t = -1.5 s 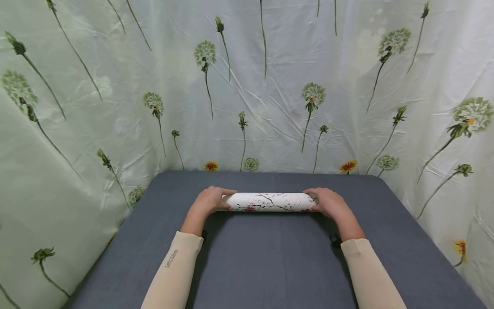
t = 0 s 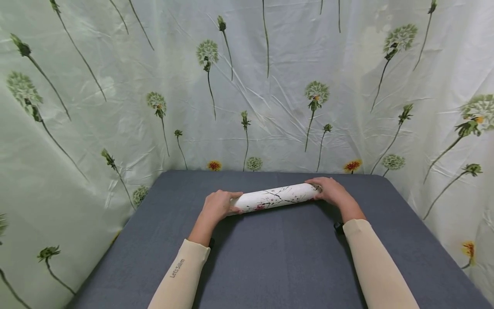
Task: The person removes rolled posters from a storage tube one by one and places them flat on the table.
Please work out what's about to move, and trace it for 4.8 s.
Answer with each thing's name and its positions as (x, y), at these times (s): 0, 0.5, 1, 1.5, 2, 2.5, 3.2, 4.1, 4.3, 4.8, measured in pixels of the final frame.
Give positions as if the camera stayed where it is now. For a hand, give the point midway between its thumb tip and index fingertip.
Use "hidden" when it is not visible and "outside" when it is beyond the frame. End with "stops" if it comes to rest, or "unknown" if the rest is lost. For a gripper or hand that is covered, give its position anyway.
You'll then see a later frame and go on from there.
white tube with blossom print: (276, 197) (277, 197) (278, 195) (281, 195) (281, 194) (282, 194) (283, 195) (285, 196) stops
left hand: (240, 204) (241, 204) (240, 204) (240, 204) (240, 202) (223, 199) (223, 205) (223, 210) stops
right hand: (309, 190) (304, 188) (257, 190) (245, 198) (241, 202) (242, 202) (243, 204) (247, 206) stops

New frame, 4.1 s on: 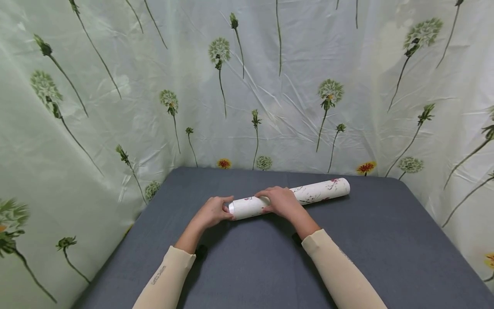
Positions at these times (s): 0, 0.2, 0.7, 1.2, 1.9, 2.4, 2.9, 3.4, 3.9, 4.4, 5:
white tube with blossom print: (295, 197) (297, 196) (298, 195) (302, 195) (307, 195) (313, 195) (317, 195) (319, 195) (321, 195) (323, 195) (327, 194)
rolled white poster: (231, 209) (232, 209) (232, 210) (234, 211) (236, 211) (238, 209) (239, 208) stops
right hand: (256, 206) (258, 205) (259, 205) (263, 205) (269, 204) (274, 203) (277, 202) (279, 202) (281, 201) (284, 201) (288, 199)

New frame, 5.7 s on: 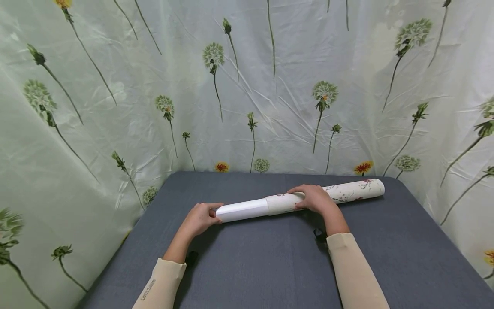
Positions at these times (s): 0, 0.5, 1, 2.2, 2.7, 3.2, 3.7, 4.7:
white tube with blossom print: (327, 195) (328, 195) (331, 195) (334, 195) (336, 195) (338, 196) (340, 195) (345, 195)
right hand: (289, 201) (290, 202) (293, 202) (296, 201) (298, 202) (299, 201) (301, 201) (306, 201)

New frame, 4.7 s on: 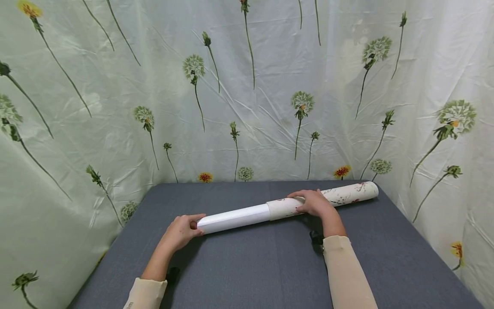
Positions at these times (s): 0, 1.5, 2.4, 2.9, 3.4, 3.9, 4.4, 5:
white tube with blossom print: (326, 198) (331, 197) (332, 197) (334, 197) stops
left hand: (201, 225) (199, 225) (197, 226) (194, 226) (192, 226) (188, 225) (185, 225) (182, 226)
right hand: (290, 206) (295, 205) (296, 205) (298, 205) stops

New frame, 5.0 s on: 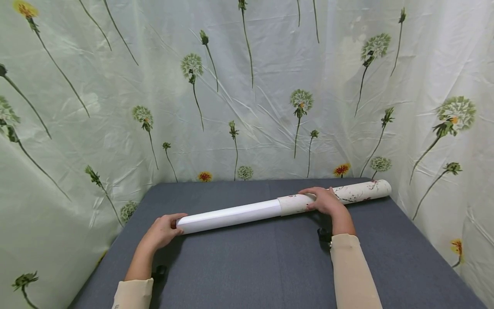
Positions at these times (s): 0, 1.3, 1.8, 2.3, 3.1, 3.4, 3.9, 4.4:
white tube with blossom print: (337, 196) (337, 196) (338, 195) (337, 195) (337, 197) (335, 201) (333, 214) (333, 221)
rolled white poster: (229, 216) (225, 217) (223, 218) (221, 219) (222, 226) (225, 227) (229, 228) (230, 228)
left hand: (182, 225) (172, 227) (167, 227) (164, 228) (165, 228) (169, 227) (172, 226) (173, 226)
right hand: (301, 203) (301, 203) (301, 203) (302, 203) (298, 199) (293, 198) stops

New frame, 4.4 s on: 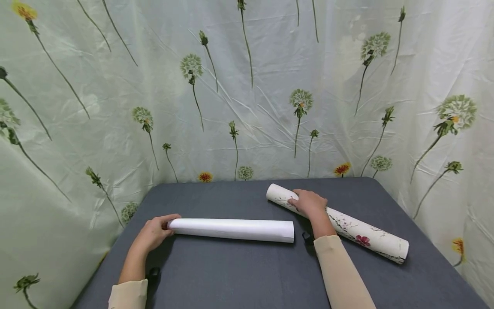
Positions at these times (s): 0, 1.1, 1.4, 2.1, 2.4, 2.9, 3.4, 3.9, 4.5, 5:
white tube with blossom print: (333, 221) (329, 218) (328, 216) (310, 204) (301, 198) (286, 192) (278, 190) stops
rolled white poster: (231, 228) (230, 228) (230, 229) (232, 229) (232, 229) (233, 230) (236, 229) (250, 222) (269, 216) (273, 215)
left hand: (174, 227) (173, 226) (174, 227) (175, 227) (175, 227) (176, 227) (178, 226) (194, 225) (214, 218) (222, 213)
right hand: (291, 196) (331, 222) (330, 220) (312, 206) (302, 200) (288, 193) (280, 191) (291, 184) (279, 208) (284, 214)

